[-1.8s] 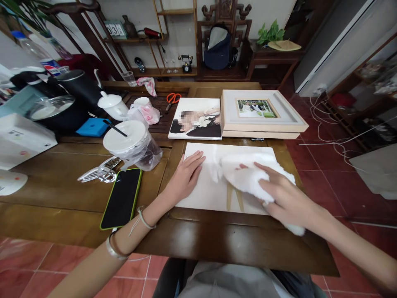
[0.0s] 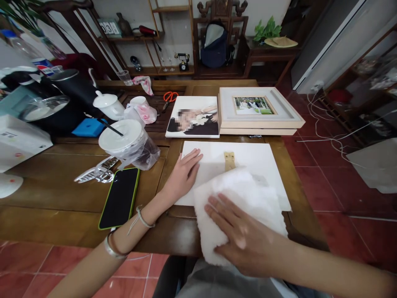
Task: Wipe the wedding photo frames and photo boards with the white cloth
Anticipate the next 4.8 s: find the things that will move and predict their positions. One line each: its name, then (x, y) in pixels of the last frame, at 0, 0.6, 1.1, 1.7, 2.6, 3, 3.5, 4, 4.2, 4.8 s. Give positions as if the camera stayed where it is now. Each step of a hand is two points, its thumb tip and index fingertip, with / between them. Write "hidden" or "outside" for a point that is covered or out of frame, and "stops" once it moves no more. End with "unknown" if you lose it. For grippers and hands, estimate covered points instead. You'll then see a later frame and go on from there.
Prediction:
white fluffy cloth: (239, 211) (235, 166) (224, 204) (210, 147) (308, 141) (269, 155) (290, 214) (260, 154) (260, 161) (260, 168)
left hand: (199, 165)/(207, 157) (194, 159)/(201, 150) (198, 162)/(205, 158) (205, 171)/(206, 167) (205, 170)/(206, 164) (205, 170)/(206, 165) (203, 169)/(206, 163) (199, 164)/(202, 154) stops
right hand: (219, 245)/(223, 243) (217, 189)/(207, 178) (239, 229)/(226, 230) (210, 158)/(199, 159) (306, 164)/(309, 170) (268, 172)/(261, 176) (307, 251)/(279, 246) (255, 167)/(245, 167) (255, 183)/(242, 182) (265, 181)/(254, 181)

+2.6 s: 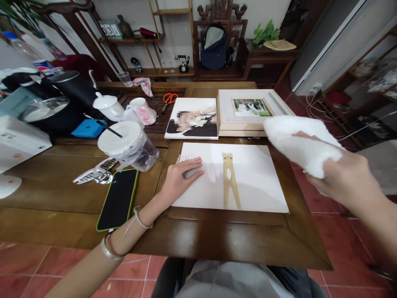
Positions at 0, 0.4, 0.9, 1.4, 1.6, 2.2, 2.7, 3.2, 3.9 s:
white fluffy cloth: (304, 143) (266, 157) (287, 215) (257, 156) (258, 163) (257, 170) (246, 171) (251, 181) (243, 192)
left hand: (203, 172)/(204, 166) (203, 172)/(204, 166) (201, 170)/(204, 164) (197, 165)/(201, 156) stops
right hand: (303, 166)/(306, 172) (266, 174)/(259, 178) (303, 252)/(276, 247) (253, 168)/(243, 168) (253, 184)/(240, 183) (262, 183)/(252, 183) (245, 196)/(230, 196) (256, 194)/(248, 194) (224, 220)/(214, 220)

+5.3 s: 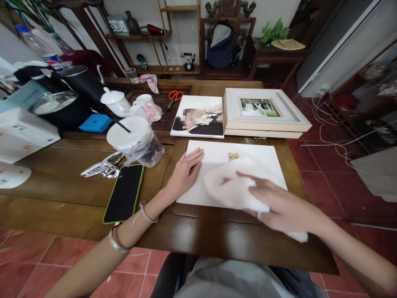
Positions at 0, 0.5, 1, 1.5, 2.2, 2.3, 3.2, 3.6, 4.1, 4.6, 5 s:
white fluffy cloth: (243, 187) (224, 173) (239, 190) (212, 146) (289, 160) (304, 155) (290, 211) (272, 176) (256, 166) (268, 207) (250, 156)
left hand: (202, 163)/(209, 156) (196, 158)/(206, 149) (209, 171)/(212, 162) (210, 171)/(215, 170) (209, 171)/(213, 167) (209, 171)/(212, 165) (206, 167)/(209, 156) (203, 164)/(209, 156) stops
right hand: (257, 207)/(244, 207) (211, 202)/(199, 195) (252, 212)/(250, 218) (212, 157)/(201, 158) (294, 163)/(290, 163) (306, 162)/(304, 163) (291, 245)/(262, 237) (273, 188)/(264, 189) (254, 190)/(240, 189) (290, 226)/(275, 226) (241, 167)/(230, 164)

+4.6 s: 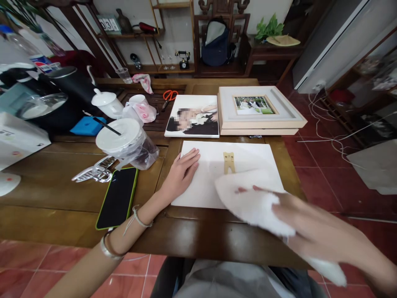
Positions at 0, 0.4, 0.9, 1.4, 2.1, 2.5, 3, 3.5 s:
white fluffy cloth: (264, 207) (245, 156) (248, 210) (235, 164) (240, 213) (232, 156) (228, 201) (233, 166)
right hand: (286, 225)/(270, 226) (236, 166)/(226, 164) (230, 241)/(223, 240) (231, 173)/(221, 168) (231, 254)/(221, 247) (223, 166)/(214, 161) (212, 233)/(204, 230) (240, 180)/(227, 175)

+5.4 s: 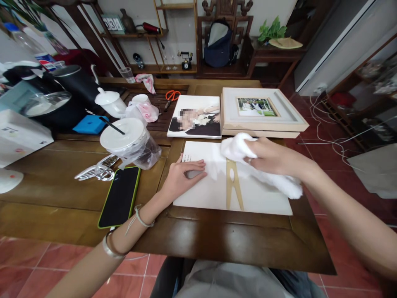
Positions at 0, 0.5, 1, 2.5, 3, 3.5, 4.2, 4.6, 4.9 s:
white fluffy cloth: hidden (341, 161) (267, 160) (266, 190) (255, 157) (260, 184) (247, 158) (246, 173) (254, 218)
left hand: (207, 173)/(206, 172) (204, 170)/(208, 167) (203, 169)/(207, 155) (203, 169)/(206, 155) (203, 168)/(207, 155) stops

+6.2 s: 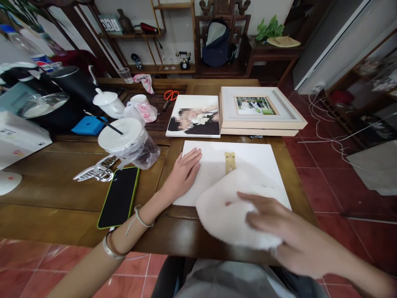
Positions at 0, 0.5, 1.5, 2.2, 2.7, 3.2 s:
white fluffy cloth: (239, 209) (235, 160) (269, 153) (220, 193) (282, 163) (218, 156)
left hand: (199, 164)/(206, 155) (198, 162)/(204, 154) (198, 162)/(204, 154) (193, 159)/(202, 151) (207, 174)/(208, 162) (206, 174)/(207, 167)
right hand: (267, 241)/(234, 236) (233, 176)/(217, 170) (263, 176)/(260, 182) (203, 224)/(191, 225) (271, 169)/(280, 167) (218, 162)/(202, 160)

